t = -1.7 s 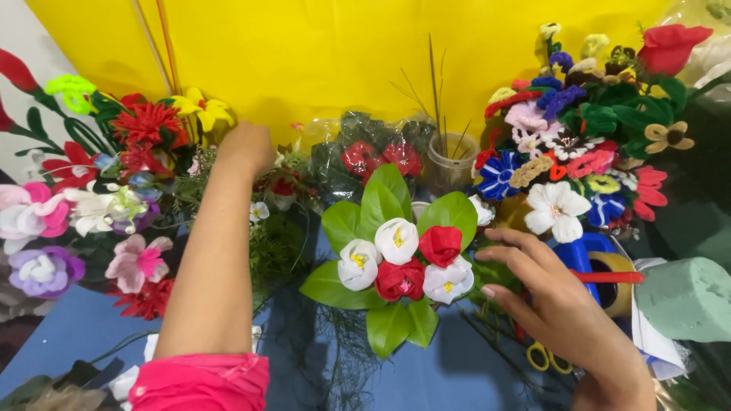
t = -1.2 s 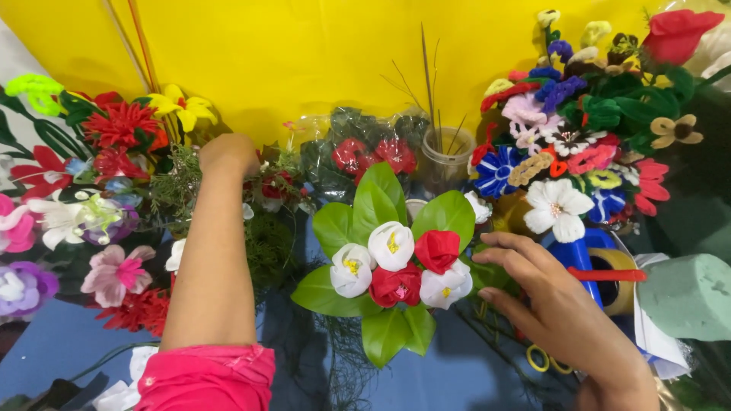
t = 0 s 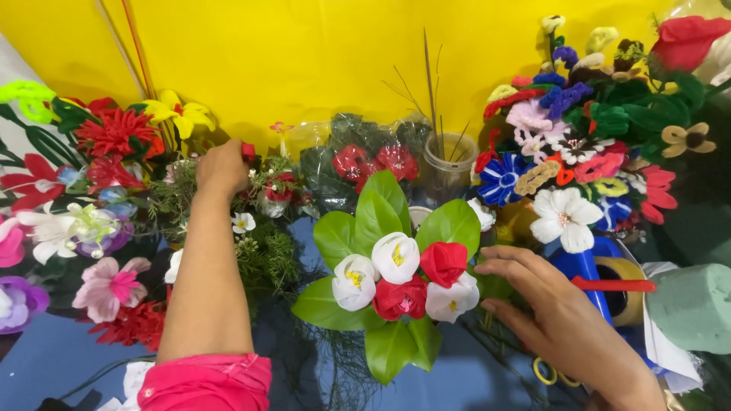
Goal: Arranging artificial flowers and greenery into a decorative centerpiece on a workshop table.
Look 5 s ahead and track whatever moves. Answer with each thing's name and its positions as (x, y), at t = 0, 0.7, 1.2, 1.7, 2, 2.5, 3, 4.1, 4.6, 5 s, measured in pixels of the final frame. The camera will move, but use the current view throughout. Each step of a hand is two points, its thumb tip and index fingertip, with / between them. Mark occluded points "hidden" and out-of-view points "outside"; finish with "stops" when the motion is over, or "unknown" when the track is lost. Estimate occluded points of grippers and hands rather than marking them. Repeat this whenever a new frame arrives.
red fabric flower with green stem: (248, 152) (248, 156) (250, 155) (257, 157) (257, 153) (263, 151) (255, 143) (124, 125) (331, 309) outside
pale green leaf sprig: hidden hidden hidden hidden hidden hidden hidden (233, 187) (445, 410) outside
left hand: (239, 171)/(243, 164) (233, 178)/(242, 169) (233, 170)/(243, 171) (233, 176)/(245, 177) (241, 167)/(247, 176) (247, 169)/(249, 163) (238, 143)/(240, 173) (202, 154)/(194, 134) (394, 339)/(403, 326) (92, 381)/(90, 376)
right hand: (487, 305)/(470, 272) (485, 304)/(467, 273) (487, 303)/(470, 272) (487, 305)/(469, 274) (487, 304)/(468, 273) (488, 304)/(471, 273) (487, 304)/(470, 272) (485, 325)/(473, 289) (467, 363)/(445, 358) outside

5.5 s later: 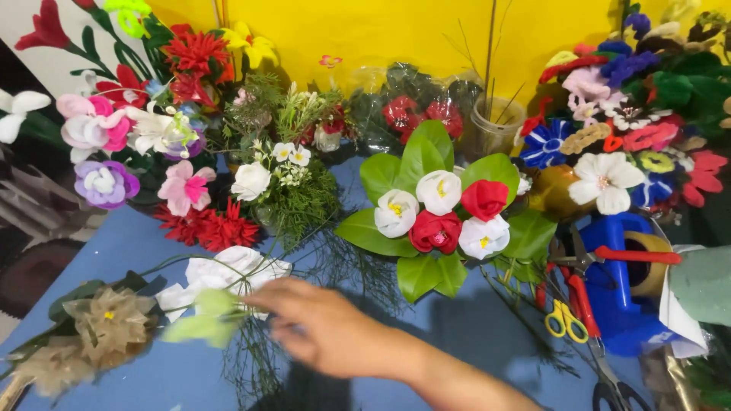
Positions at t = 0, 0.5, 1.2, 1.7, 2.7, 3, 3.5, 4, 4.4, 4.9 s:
red fabric flower with green stem: (238, 255) (324, 205) (413, 216) (384, 205) (360, 159) (362, 147) (403, 176) (403, 183) (399, 187) (405, 192)
pale green leaf sprig: (208, 320) (178, 341) (178, 341) hidden hidden hidden hidden hidden hidden hidden
left hand: (169, 299)/(195, 287) (375, 224)/(372, 209) (435, 241)/(425, 202) (409, 226)/(413, 220) (385, 176)/(379, 161) (388, 166)/(384, 149) (423, 196)/(417, 186) (421, 204)/(418, 195) (419, 204)/(421, 198) (412, 213)/(413, 214)
right hand: (282, 334)/(244, 300) (457, 317)/(437, 299) (438, 271)/(443, 260) (428, 264)/(428, 266) (575, 211)/(566, 204) (562, 207)/(554, 201) (535, 208)/(529, 200) (520, 210)/(516, 202) (512, 210)/(507, 203) (509, 210)/(500, 202)

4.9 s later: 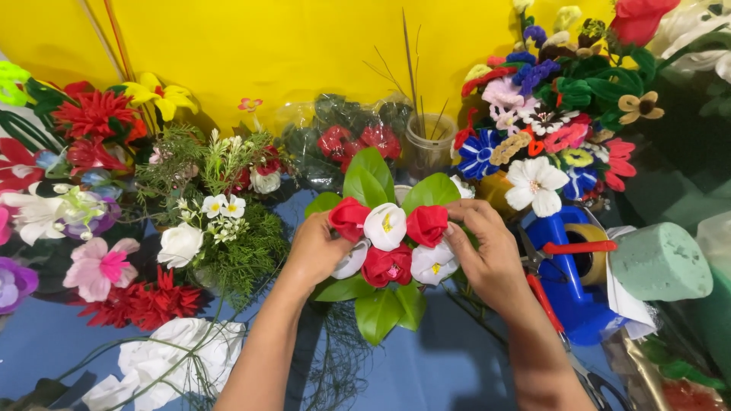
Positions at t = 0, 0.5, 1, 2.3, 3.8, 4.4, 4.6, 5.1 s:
red fabric flower with green stem: (348, 218) (348, 219) (349, 219) (356, 228) (346, 230) (348, 235) (342, 238) (342, 238)
left hand: (360, 238)/(361, 238) (360, 241)/(360, 239) (361, 241)/(360, 241) (370, 247)/(366, 246) (305, 213)/(295, 165) (340, 234)/(347, 209) (330, 230)/(330, 191) outside
right hand: (447, 223)/(439, 215) (422, 262)/(431, 225) (410, 241)/(418, 224) (413, 239)/(417, 221) (483, 225)/(483, 181) (443, 240)/(439, 199) (448, 238)/(444, 197) (700, 232)/(695, 208)

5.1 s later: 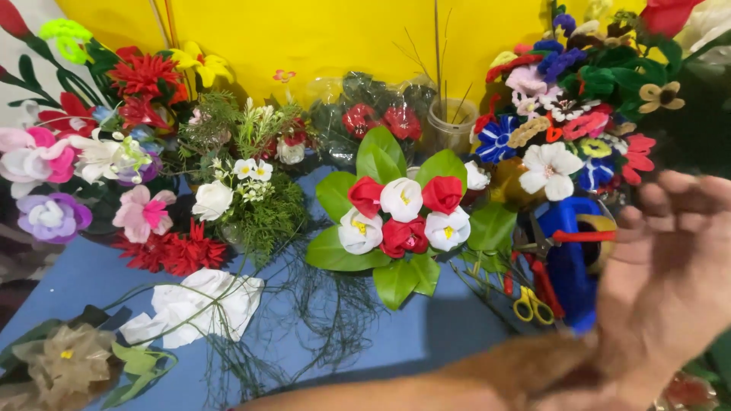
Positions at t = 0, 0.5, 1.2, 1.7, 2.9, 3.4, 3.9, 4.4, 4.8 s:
left hand: outside/(604, 381) outside (327, 185)/(310, 163) (302, 179)/(313, 178) (163, 227)/(151, 172) (156, 279)/(136, 212) (213, 285)/(217, 225) (248, 249)/(249, 206) (254, 278)/(241, 288)
right hand: (704, 208)/(703, 187) outside (487, 194)/(490, 165) (499, 178)/(471, 166) (344, 385)/(319, 362) (324, 396)/(311, 393) (334, 345)/(328, 345) outside outside/(312, 402)

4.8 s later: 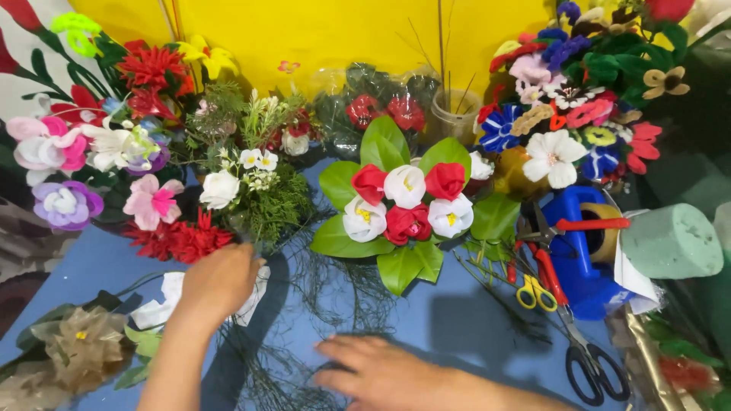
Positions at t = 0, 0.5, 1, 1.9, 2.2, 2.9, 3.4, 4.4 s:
bare green stem: (489, 290) (489, 290) (493, 290) (500, 319) (506, 315) (504, 278) (477, 255) (513, 221)
left hand: (260, 261)/(248, 271) (249, 270)/(246, 275) (249, 271)/(250, 272) (427, 326)/(427, 287) (429, 308)/(430, 306) (395, 279)/(402, 286) (381, 252)/(400, 249) (404, 274)/(426, 257)
right hand: outside/(317, 378) (500, 314)/(501, 306) (523, 303)/(521, 301) (524, 322)/(516, 319) (512, 305)/(502, 305) (529, 288)/(523, 247) (517, 255)/(500, 240) (515, 212)/(515, 206)

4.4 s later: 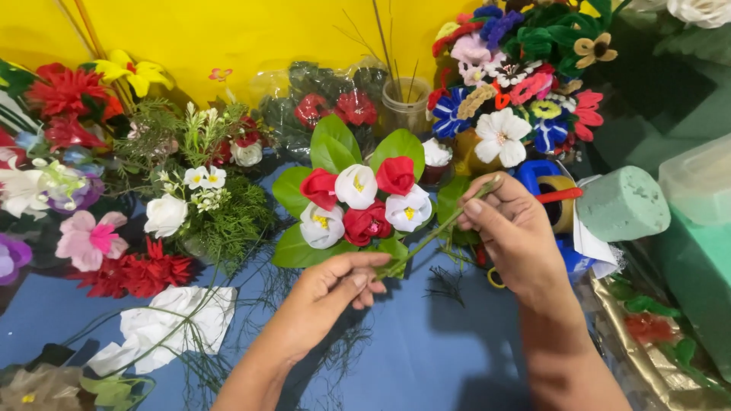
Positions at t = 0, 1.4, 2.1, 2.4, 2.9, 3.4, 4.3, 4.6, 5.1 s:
bare green stem: (440, 228) (380, 291) (498, 148) (464, 151) (424, 150) (422, 155) stops
left hand: (367, 280)/(388, 259) (378, 286)/(368, 283) (343, 305)/(336, 277) (343, 314)/(347, 263) (347, 307)/(360, 255) (351, 305)/(362, 254) stops
right hand: (467, 203)/(466, 196) (384, 303)/(398, 307) (512, 140)/(507, 136) (465, 149)/(458, 145) (421, 159)/(416, 167) (420, 165)/(417, 172) (414, 174)/(412, 177) (415, 177)/(415, 180) (412, 174)/(408, 178)

